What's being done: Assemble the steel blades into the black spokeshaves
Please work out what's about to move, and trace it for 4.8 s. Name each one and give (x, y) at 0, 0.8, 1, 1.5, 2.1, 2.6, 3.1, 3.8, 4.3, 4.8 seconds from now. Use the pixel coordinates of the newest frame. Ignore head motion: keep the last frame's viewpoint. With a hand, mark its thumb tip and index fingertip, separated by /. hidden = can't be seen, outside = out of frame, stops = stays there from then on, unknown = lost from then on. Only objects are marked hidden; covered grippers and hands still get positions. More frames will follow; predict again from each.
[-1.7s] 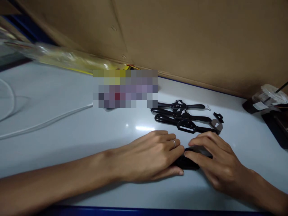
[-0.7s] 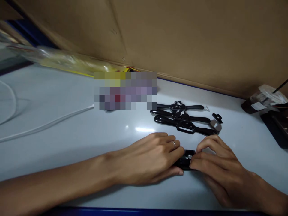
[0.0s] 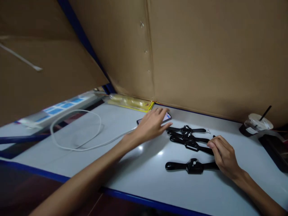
smartphone with white charging cable: (155, 119) (162, 116) (170, 113) (170, 117) (174, 118) (176, 119) (178, 120) stops
left hand: (170, 124)/(168, 115) (164, 122)/(161, 114) (170, 125)/(164, 103) (173, 120)/(169, 109) (165, 113)/(181, 122) (165, 117)/(182, 123) (167, 120)/(183, 124) stops
right hand: (210, 143)/(208, 149) (207, 138)/(204, 139) (186, 123)/(180, 128) (178, 114)/(173, 118) (191, 116)/(187, 101) (192, 111)/(193, 97) (189, 115)/(190, 102) stops

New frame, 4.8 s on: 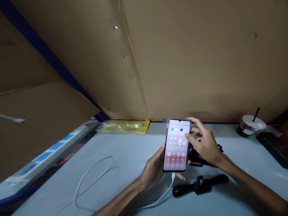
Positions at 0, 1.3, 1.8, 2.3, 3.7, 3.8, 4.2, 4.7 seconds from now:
smartphone with white charging cable: (177, 145) (177, 145) (177, 146) (178, 147) (183, 153) (184, 154) (182, 151) (182, 151)
left hand: (166, 143)/(183, 143) (166, 143)/(183, 143) (166, 143)/(183, 144) (167, 143)/(184, 144) (174, 150)/(189, 150) (174, 151)/(191, 151) (172, 148)/(189, 144) (171, 147)/(190, 149)
right hand: (186, 134)/(185, 121) (187, 135)/(185, 121) (188, 136)/(185, 120) (188, 143)/(188, 124) (186, 160)/(185, 147) (186, 158)/(186, 149) (189, 165)/(184, 141) (190, 167)/(184, 140)

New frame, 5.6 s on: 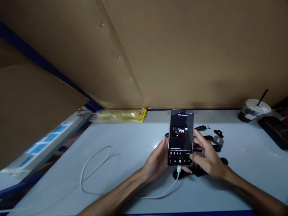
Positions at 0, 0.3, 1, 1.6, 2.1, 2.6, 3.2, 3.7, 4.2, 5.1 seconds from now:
left hand: (169, 136)/(190, 135) (168, 136)/(190, 136) (169, 136)/(190, 136) (169, 136)/(190, 136) (168, 136)/(189, 138) (168, 135)/(188, 138) (168, 135)/(188, 136) (171, 139)/(187, 136) (177, 156)/(183, 140) (171, 142)/(185, 134)

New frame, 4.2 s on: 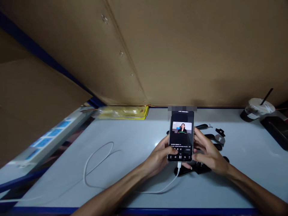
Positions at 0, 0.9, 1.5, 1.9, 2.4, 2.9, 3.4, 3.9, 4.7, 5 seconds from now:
left hand: (178, 153)/(185, 138) (173, 139)/(186, 132) (169, 131)/(188, 128) (168, 131)/(189, 128) (168, 132)/(189, 129) stops
right hand: (192, 156)/(183, 126) (191, 151)/(188, 122) (188, 150)/(193, 123) stops

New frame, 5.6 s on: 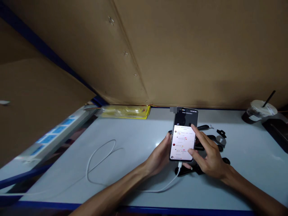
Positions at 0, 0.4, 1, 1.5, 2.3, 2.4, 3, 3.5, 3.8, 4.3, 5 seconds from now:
right hand: (190, 148)/(192, 124) (191, 148)/(192, 124) (190, 148)/(192, 124) (191, 148)/(193, 124) (196, 140)/(196, 122) (196, 141)/(197, 122) (197, 142)/(193, 125) (196, 141)/(191, 126) (196, 141)/(190, 126) (196, 142)/(197, 122) (184, 159)/(196, 121)

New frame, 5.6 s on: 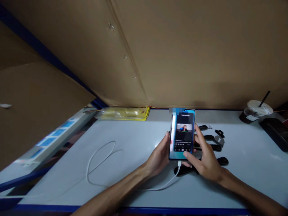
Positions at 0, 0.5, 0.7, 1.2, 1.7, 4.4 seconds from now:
smartphone with white charging cable: (182, 134) (180, 133) (178, 133) (166, 121) (153, 120) (156, 124)
left hand: (171, 132)/(188, 131) (174, 133)/(186, 130) (179, 136)/(183, 129) (157, 114)/(170, 120) (154, 116)/(154, 116) (177, 123)/(174, 118)
right hand: (186, 151)/(194, 121) (188, 150)/(192, 122) (186, 152)/(190, 125) (190, 147)/(192, 124) (195, 141)/(195, 124) (208, 168)/(207, 156)

